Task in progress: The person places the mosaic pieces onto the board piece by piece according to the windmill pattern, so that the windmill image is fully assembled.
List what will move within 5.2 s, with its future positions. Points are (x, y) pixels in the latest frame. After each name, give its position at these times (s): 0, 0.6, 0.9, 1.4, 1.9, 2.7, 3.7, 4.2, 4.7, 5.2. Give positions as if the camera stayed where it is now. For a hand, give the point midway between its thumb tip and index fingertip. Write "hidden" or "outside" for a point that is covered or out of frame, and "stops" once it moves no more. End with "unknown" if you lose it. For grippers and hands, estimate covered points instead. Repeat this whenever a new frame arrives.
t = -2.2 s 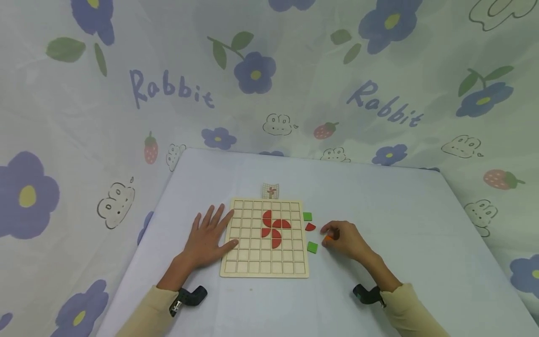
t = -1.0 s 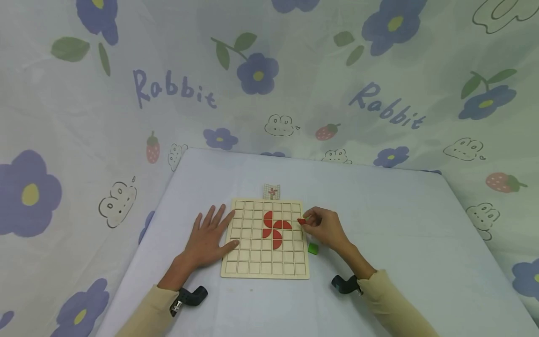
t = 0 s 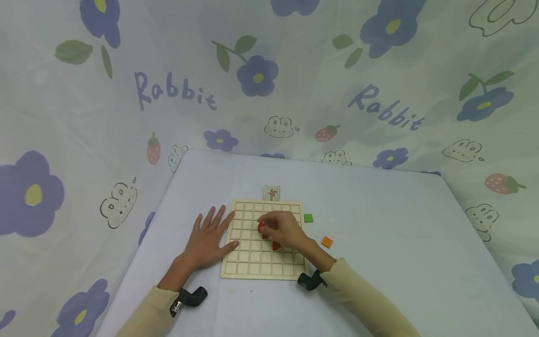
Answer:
green square tile: (308, 218) (308, 218) (308, 218) (308, 218) (308, 218) (308, 218) (307, 219) (297, 219) (265, 242) (264, 245)
right hand: (253, 228) (245, 234) (246, 237) (247, 238) (249, 238) (270, 232) (304, 223) (291, 224) (262, 245) (259, 249)

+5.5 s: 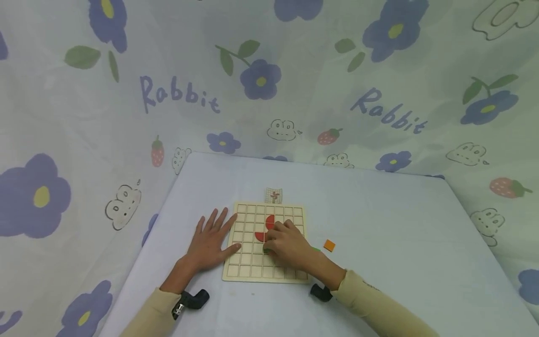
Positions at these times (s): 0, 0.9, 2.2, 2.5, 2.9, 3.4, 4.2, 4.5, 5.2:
orange square tile: (329, 245) hidden (319, 242) (282, 255) (276, 256) (267, 258) stops
right hand: (260, 253) (297, 249) (313, 247) (275, 260) (263, 266) (262, 269) (267, 268) (283, 265) (308, 261)

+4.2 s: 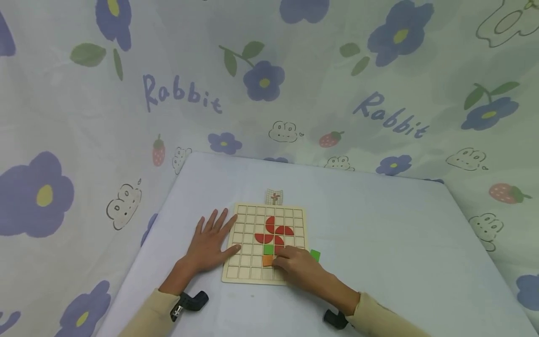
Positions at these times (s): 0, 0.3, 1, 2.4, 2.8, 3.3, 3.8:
green square tile: (315, 255) (315, 255) (315, 257) (263, 269) stops
right hand: (268, 270) (284, 267) (309, 263) (259, 280) (261, 280) (260, 279) (257, 277)

